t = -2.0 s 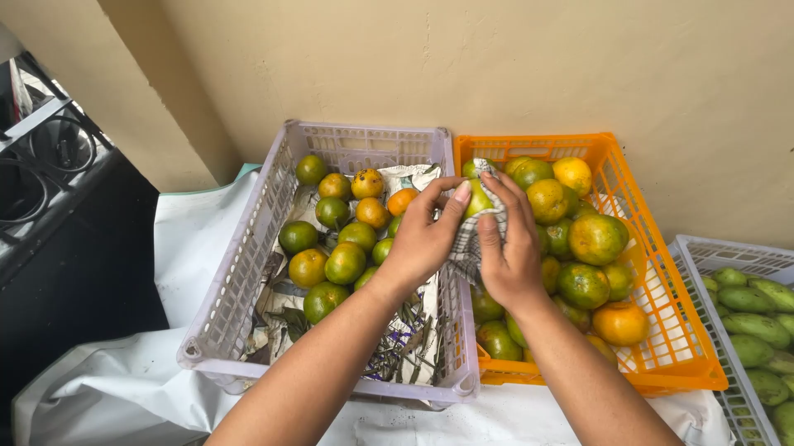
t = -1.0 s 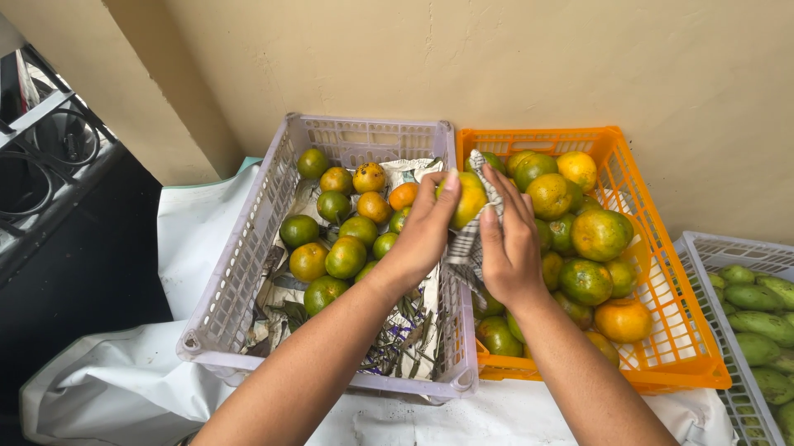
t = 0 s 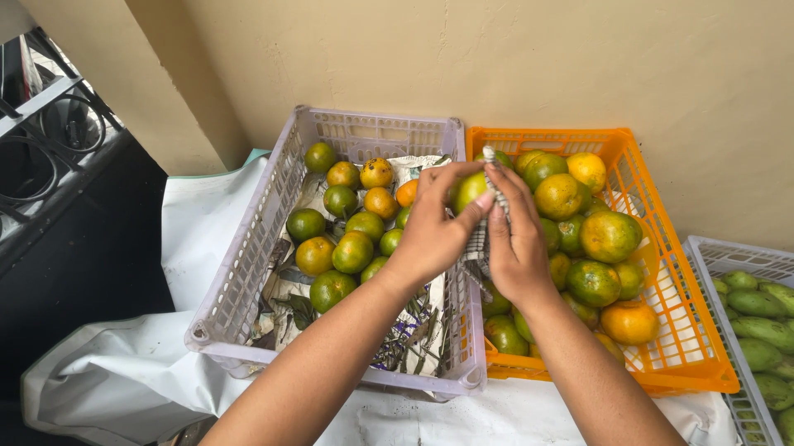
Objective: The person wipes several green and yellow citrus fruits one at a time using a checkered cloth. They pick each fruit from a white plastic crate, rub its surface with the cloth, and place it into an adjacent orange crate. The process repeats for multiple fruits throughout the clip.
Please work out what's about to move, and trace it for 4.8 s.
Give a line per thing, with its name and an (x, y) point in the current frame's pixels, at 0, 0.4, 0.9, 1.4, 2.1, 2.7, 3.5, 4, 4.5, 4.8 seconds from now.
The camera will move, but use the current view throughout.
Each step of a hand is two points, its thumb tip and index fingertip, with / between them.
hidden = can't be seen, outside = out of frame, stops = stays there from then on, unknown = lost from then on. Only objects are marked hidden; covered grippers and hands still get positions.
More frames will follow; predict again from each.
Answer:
checkered cloth: (480, 235) (489, 243) (481, 242) (481, 244) (460, 237) (470, 271) (504, 288) (500, 303) stops
yellow-green citrus fruit: (473, 196) (487, 197) (484, 195) (485, 197) (419, 150) (474, 184) (542, 240) (554, 267) (562, 268) (563, 271)
left hand: (488, 194)/(480, 163) (488, 195)/(474, 173) (486, 184)/(479, 178) (487, 187)/(491, 173) (411, 142)/(396, 135) (478, 175)/(458, 153) (490, 280)/(487, 279) (498, 294)/(494, 262) (512, 284)/(512, 263) (505, 261)/(506, 250)
right hand: (501, 203)/(487, 164) (521, 198)/(495, 168) (503, 207)/(507, 161) (505, 208)/(509, 164) (485, 214)/(464, 209) (527, 202)/(528, 175) (528, 253)/(537, 215) (535, 263)/(533, 244) (543, 245)/(536, 245) (534, 230)/(525, 225)

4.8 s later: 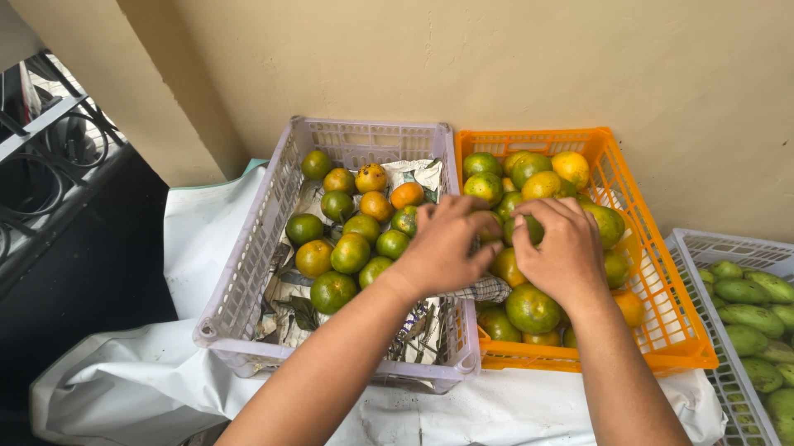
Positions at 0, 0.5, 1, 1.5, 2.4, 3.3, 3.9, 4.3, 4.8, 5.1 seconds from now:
checkered cloth: (484, 289) (484, 289) (484, 289) (443, 258) (491, 246) (477, 213) (469, 218) (477, 231) (486, 205) (476, 225)
green citrus fruit with yellow patch: (350, 254) (368, 244) (386, 235) (404, 217) (472, 212) (454, 198) (459, 193) (471, 197) (467, 190) (465, 192)
left hand: (496, 251)/(496, 241) (377, 254)/(351, 217) (399, 214)/(370, 207) (407, 192)/(397, 198) (472, 191)/(471, 182) (458, 177)/(459, 174) (462, 183)/(466, 179) (481, 205)/(470, 178) (471, 186)/(463, 174) (482, 195)/(462, 173)
right hand: (522, 222)/(514, 218) (402, 265)/(404, 232) (394, 269)/(397, 219) (440, 286)/(451, 252) (497, 188)/(486, 182) (479, 214)/(478, 168) (499, 207)/(480, 169) (494, 217)/(494, 169) (481, 209)/(494, 169) (494, 208)/(495, 170)

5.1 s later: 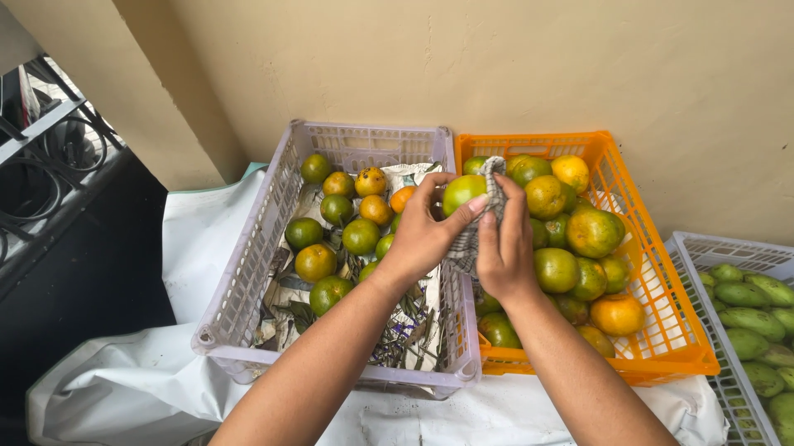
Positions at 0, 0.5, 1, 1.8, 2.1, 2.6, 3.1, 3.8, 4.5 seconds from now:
checkered cloth: (476, 232) (478, 238) (471, 229) (468, 227) (468, 202) (476, 237) (476, 235) (477, 237) (465, 244)
green citrus fruit with yellow patch: (465, 199) (477, 206) (464, 198) (462, 202) (441, 187) (468, 209) (473, 200) (479, 189) (467, 193)
left hand: (483, 201)/(462, 178) (484, 211)/(474, 181) (471, 193)/(461, 179) (478, 195)/(466, 182) (454, 179)/(426, 177) (484, 207)/(480, 179) (477, 197)/(466, 181) (469, 193)/(467, 170) (439, 178)/(450, 174)
right hand: (494, 215)/(496, 176) (514, 209)/(495, 191) (489, 211)/(492, 178) (489, 209)/(479, 168) (458, 222)/(463, 171) (504, 205)/(485, 171) (498, 203)/(497, 171) (495, 207)/(509, 173) (476, 219)/(497, 171)

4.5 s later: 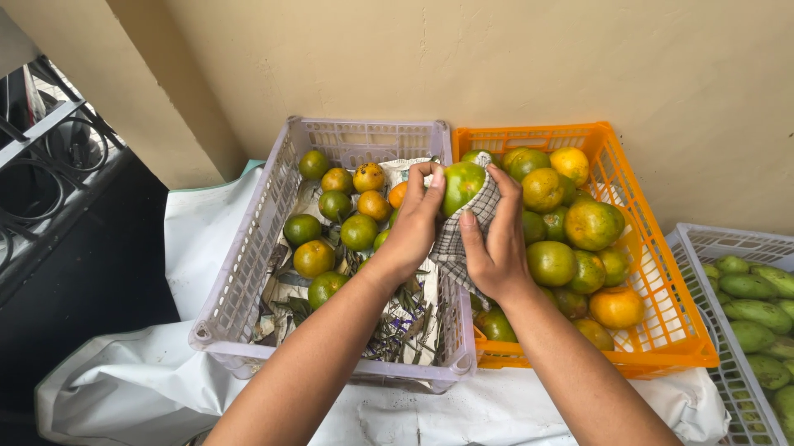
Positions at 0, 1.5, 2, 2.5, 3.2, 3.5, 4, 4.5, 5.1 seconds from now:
checkered cloth: (459, 238) (456, 233) (458, 232) (477, 245) (462, 239) (478, 241) (469, 236) (471, 236) (462, 237)
green citrus fruit with yellow patch: (462, 187) (455, 196) (457, 195) (468, 202) (460, 203) (472, 202) (467, 188) (470, 193) (465, 184)
left hand: (433, 172)/(445, 168) (441, 177)/(448, 180) (444, 171)/(446, 181) (489, 221)/(475, 171) (475, 194)/(462, 187) (468, 193)/(469, 179) (470, 189)/(455, 174) (469, 190)/(461, 169) (460, 182)/(454, 160)
right hand: (470, 212)/(491, 165) (468, 209)/(464, 174) (477, 201)/(473, 160) (508, 202)/(480, 176) (488, 206)/(479, 173) (513, 201)/(487, 171) (497, 197)/(491, 162) (503, 198)/(491, 158) (489, 205)/(491, 160)

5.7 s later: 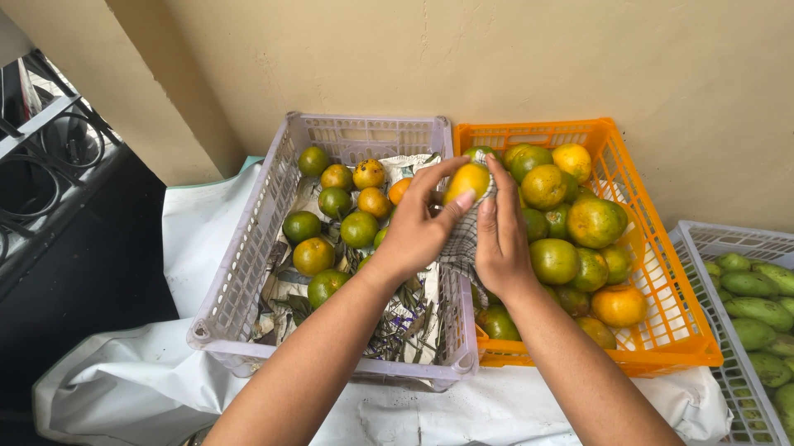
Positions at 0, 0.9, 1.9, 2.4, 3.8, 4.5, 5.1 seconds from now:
checkered cloth: (465, 235) (478, 232) (485, 243) (475, 231) (469, 232) (459, 233) (451, 236)
green citrus fruit with yellow patch: (468, 185) (494, 184) (482, 200) (483, 188) (462, 183) (452, 186) (435, 178)
left hand: (466, 189)/(464, 157) (473, 189)/(481, 162) (473, 224)/(491, 171) (478, 189)/(472, 185) (429, 165)/(439, 173) (440, 168)/(447, 164) (429, 162)/(427, 154)
right hand: (491, 199)/(488, 153) (510, 197)/(515, 159) (518, 191)/(497, 171) (506, 197)/(505, 168) (494, 193)/(494, 165) (481, 200)/(472, 171) (466, 205)/(463, 173)

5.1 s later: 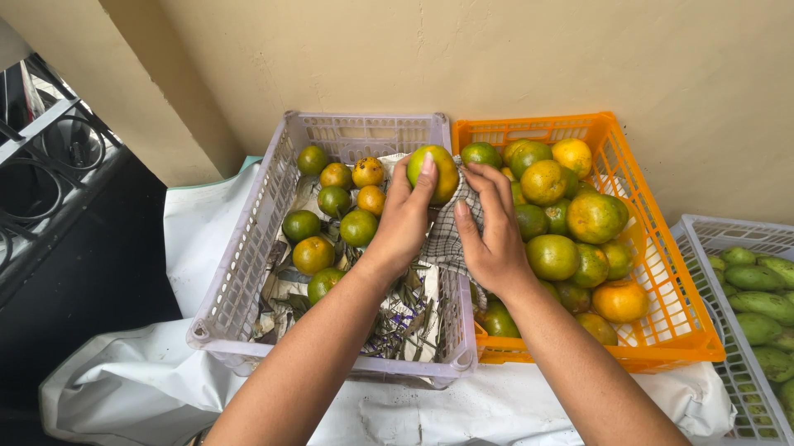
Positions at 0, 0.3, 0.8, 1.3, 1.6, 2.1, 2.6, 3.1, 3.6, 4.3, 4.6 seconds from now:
checkered cloth: (449, 233) (449, 232) (446, 234) (457, 233) (468, 239) (480, 247) (471, 220) (473, 234) (473, 235) (469, 236) (476, 237)
green citrus fruit with yellow patch: (432, 175) (439, 178) (436, 178) (449, 183) (459, 194) (467, 209) (460, 189) (473, 190) (477, 193) (473, 193) (477, 198)
left hand: (425, 159)/(424, 150) (443, 166)/(435, 153) (434, 162)/(429, 154) (461, 184)/(451, 152) (478, 210)/(463, 153) (481, 231)/(491, 185) (466, 180)/(467, 195) (470, 198)/(465, 163) (468, 204)/(480, 171) (474, 205)/(464, 172) (467, 219)/(479, 171)
right hand: (463, 201)/(460, 169) (466, 200)/(461, 166) (460, 204)/(460, 169) (476, 198)/(470, 156) (496, 195)/(476, 159) (506, 190)/(480, 171) (479, 201)/(484, 161) (502, 192)/(494, 159) (507, 189)/(494, 168) (499, 197)/(490, 165) (513, 190)/(498, 166)

